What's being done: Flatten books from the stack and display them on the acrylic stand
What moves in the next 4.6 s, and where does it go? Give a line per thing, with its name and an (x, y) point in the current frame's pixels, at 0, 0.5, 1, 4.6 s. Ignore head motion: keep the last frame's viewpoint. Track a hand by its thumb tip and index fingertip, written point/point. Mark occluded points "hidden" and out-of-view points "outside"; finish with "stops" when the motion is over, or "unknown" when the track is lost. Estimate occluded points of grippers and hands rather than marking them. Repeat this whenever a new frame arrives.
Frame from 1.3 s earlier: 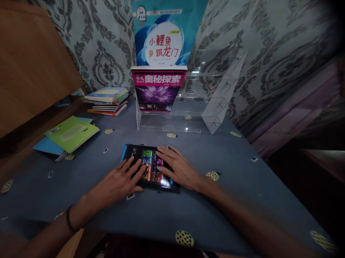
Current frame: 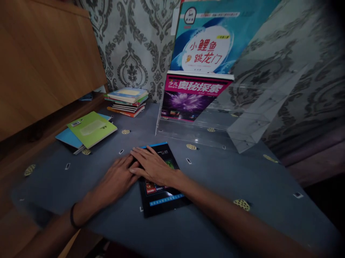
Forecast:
blue and black Earth book: (160, 176) (160, 177) (161, 177) (164, 165)
right hand: (127, 170)/(129, 152) (128, 170)/(129, 152) (131, 164)/(133, 150) (165, 155)/(160, 146)

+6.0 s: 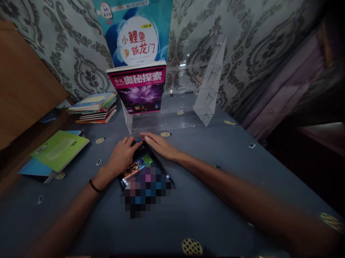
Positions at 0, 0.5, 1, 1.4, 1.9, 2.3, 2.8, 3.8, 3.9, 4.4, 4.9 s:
blue and black Earth book: (142, 171) (141, 171) (142, 173) (142, 171) (142, 173) (141, 173) (141, 173) (137, 174) stops
left hand: (133, 148)/(142, 142) (149, 159)/(152, 151) (152, 165)/(156, 156) (155, 172)/(160, 164) (161, 183)/(166, 173) (164, 189)/(169, 178) (165, 195)/(173, 184) (170, 223)/(171, 198) (171, 223)/(170, 200) (164, 226)/(165, 203) (157, 233)/(158, 206)
right hand: (144, 137)/(136, 135) (143, 137)/(137, 138) (143, 139)/(136, 141) (143, 139)/(136, 141) (143, 140)/(137, 142) (143, 141)/(137, 143) (142, 141)/(137, 143) (163, 177)/(148, 170) (166, 184)/(152, 174) (173, 214)/(158, 192) (168, 221)/(150, 199)

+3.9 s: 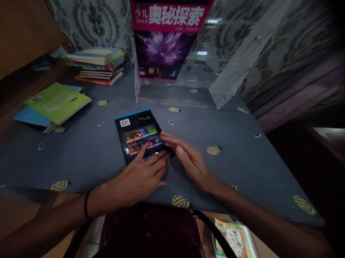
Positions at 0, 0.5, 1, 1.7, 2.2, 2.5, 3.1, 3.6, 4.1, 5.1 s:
blue and black Earth book: (142, 138) (141, 139) (142, 141) (139, 139) (139, 139) (139, 136) (147, 123) (160, 146) (155, 144) (158, 147)
left hand: (168, 182)/(170, 166) (161, 184)/(164, 168) (154, 188)/(158, 168) (133, 196)/(141, 177) (130, 173)/(126, 151) (121, 159)/(111, 140) (136, 170)/(146, 145) (149, 182)/(151, 168) (146, 193)/(147, 181) (142, 188)/(148, 173)
right hand: (174, 149)/(160, 139) (169, 177)/(162, 156) (165, 181)/(153, 161) (145, 189)/(132, 171) (152, 166)/(145, 146) (149, 169)/(142, 148) (173, 96)/(141, 103) (158, 146)/(150, 139) (132, 181)/(120, 173) (140, 129)/(142, 117)

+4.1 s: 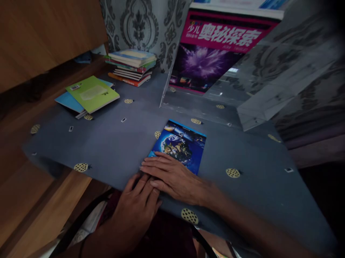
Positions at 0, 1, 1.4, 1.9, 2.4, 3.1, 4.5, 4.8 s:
blue and black Earth book: (175, 152) (176, 154) (177, 154) (178, 155) (174, 152) (173, 150) (180, 111) (182, 100)
left hand: (157, 197)/(160, 186) (154, 191)/(162, 178) (158, 186)/(166, 175) (190, 147)/(208, 138) (173, 152)/(177, 138) (189, 163)/(197, 170) (158, 115)/(161, 110) (160, 105)/(164, 103)
right hand: (149, 182)/(137, 171) (161, 134)/(163, 122) (198, 141)/(192, 128) (202, 146)/(200, 133) (200, 145)/(199, 132) (205, 142)/(200, 132) (190, 128)/(187, 134) (196, 116)/(193, 124)

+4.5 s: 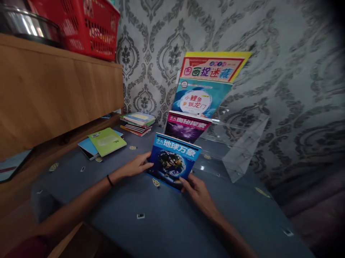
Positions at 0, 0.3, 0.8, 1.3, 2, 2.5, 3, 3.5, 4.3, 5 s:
blue and black Earth book: (171, 162) (173, 154) (192, 120) (191, 123) (186, 128) stops
left hand: (155, 164)/(158, 160) (157, 157)/(160, 154) (169, 125)/(170, 123) (170, 127)/(171, 126) (168, 125)/(168, 125) (170, 120)/(170, 123) (170, 119)/(171, 122) stops
right hand: (179, 177)/(179, 182) (182, 168)/(182, 174) (200, 133)/(195, 132) (199, 133)/(196, 131) (198, 136)/(198, 132) (200, 131)/(196, 132) (199, 133)/(196, 131) stops

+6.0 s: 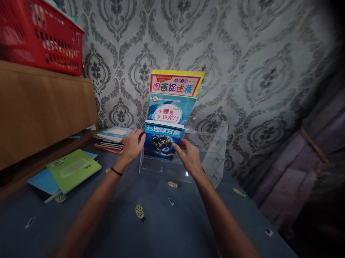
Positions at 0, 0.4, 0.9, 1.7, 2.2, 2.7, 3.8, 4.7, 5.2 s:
light green book: (74, 169) (74, 169) (72, 166) outside (152, 249) (149, 249) (140, 240) (138, 229) (150, 223)
left hand: (144, 134)/(146, 135) (127, 146)/(125, 141) (86, 173)/(88, 168) (157, 230)/(159, 218) (136, 212)/(135, 208) (137, 220)/(144, 207) (125, 218)/(132, 205) outside/(142, 257) outside/(135, 251)
right hand: (172, 142)/(173, 142) (182, 135)/(189, 130) (184, 136)/(183, 130) (147, 206)/(142, 195) outside/(132, 247) (145, 247)/(154, 214) outside/(159, 243) outside/(134, 239) outside/(162, 248)

